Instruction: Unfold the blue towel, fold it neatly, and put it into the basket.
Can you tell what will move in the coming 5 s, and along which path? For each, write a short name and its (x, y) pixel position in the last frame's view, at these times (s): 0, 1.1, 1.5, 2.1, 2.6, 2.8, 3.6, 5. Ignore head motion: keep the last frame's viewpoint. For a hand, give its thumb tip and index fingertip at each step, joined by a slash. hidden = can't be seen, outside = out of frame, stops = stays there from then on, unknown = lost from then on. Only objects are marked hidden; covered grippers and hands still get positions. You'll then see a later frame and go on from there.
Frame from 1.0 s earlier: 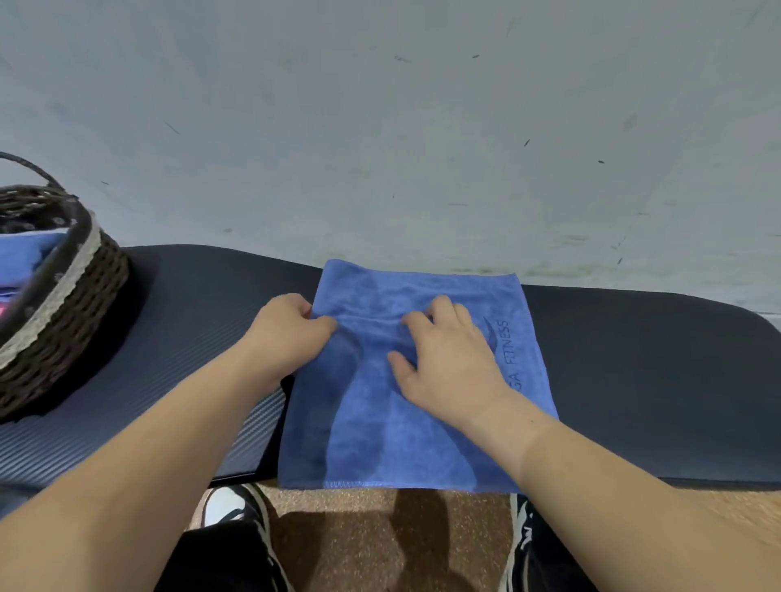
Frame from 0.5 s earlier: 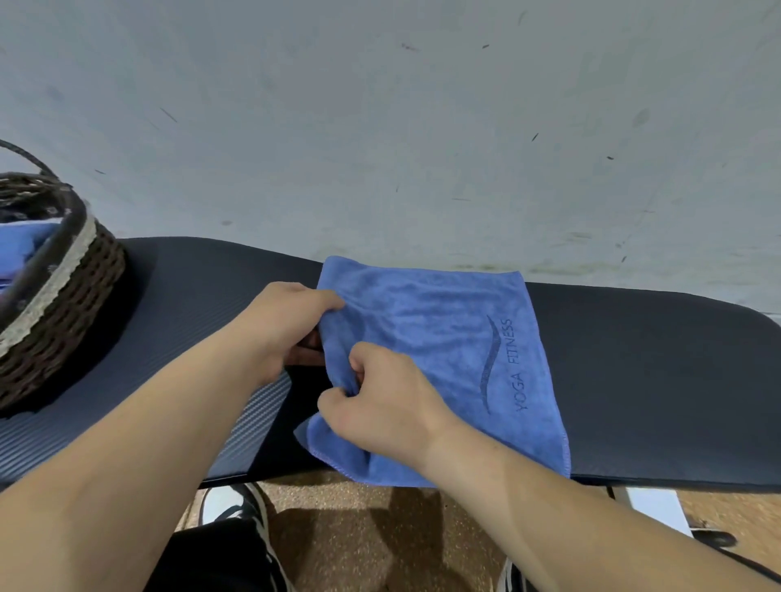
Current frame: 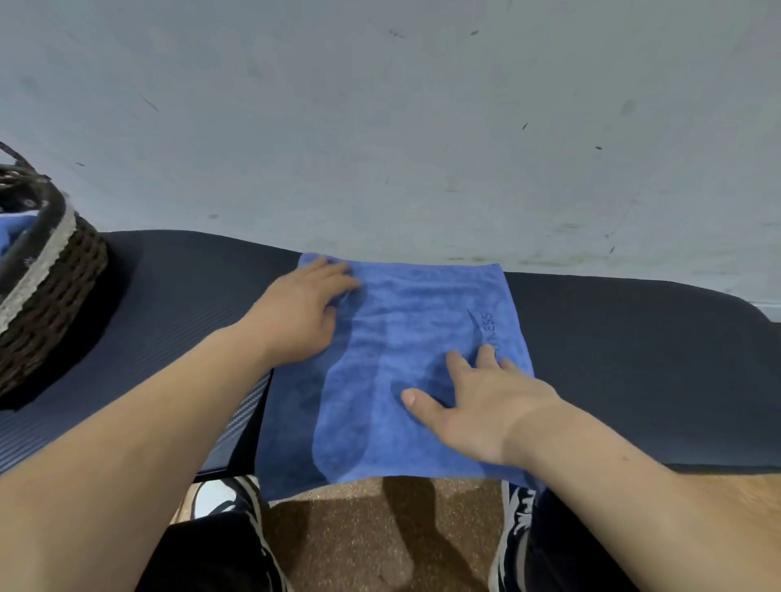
blue towel: (400, 370) (409, 364) (419, 410) (407, 373) (402, 369) (396, 372) (452, 381) (482, 343)
left hand: (329, 306)/(355, 277) (277, 441)/(282, 450) (269, 403)/(254, 400) (285, 344)/(287, 310) (293, 338)/(288, 333) (289, 347)/(297, 348) (485, 309)/(464, 307) (495, 341)/(473, 332)
right hand: (405, 391)/(451, 351) (487, 452)/(470, 445) (517, 400)/(529, 409) (489, 295)/(504, 305) (466, 293)/(476, 272) (406, 375)/(412, 312) (502, 297)/(483, 339) (497, 355)/(473, 333)

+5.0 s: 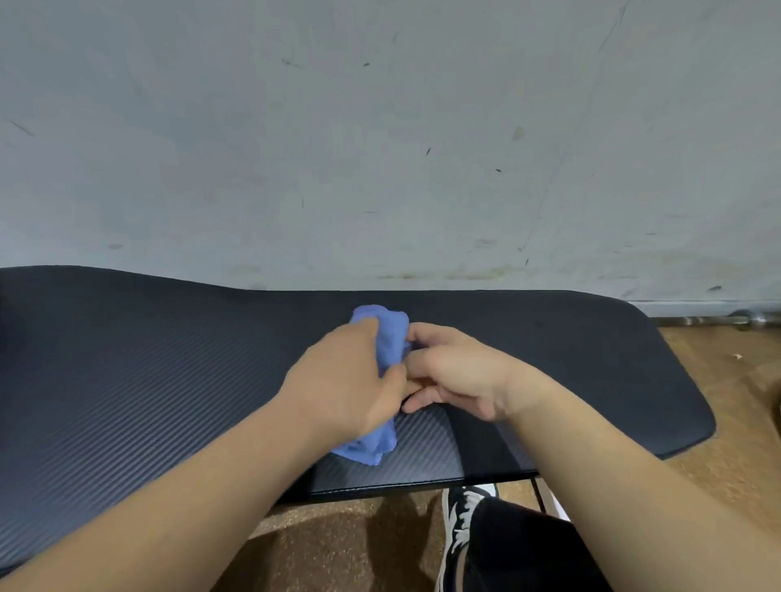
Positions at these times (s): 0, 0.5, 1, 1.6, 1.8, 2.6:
blue towel: (386, 366) (359, 386) (255, 395) outside outside outside
left hand: (395, 364)/(374, 356) (385, 393)/(349, 364) (244, 406)/(265, 347) outside outside outside
right hand: (401, 377)/(380, 357) (379, 341)/(383, 353) (288, 366)/(282, 368) outside outside outside

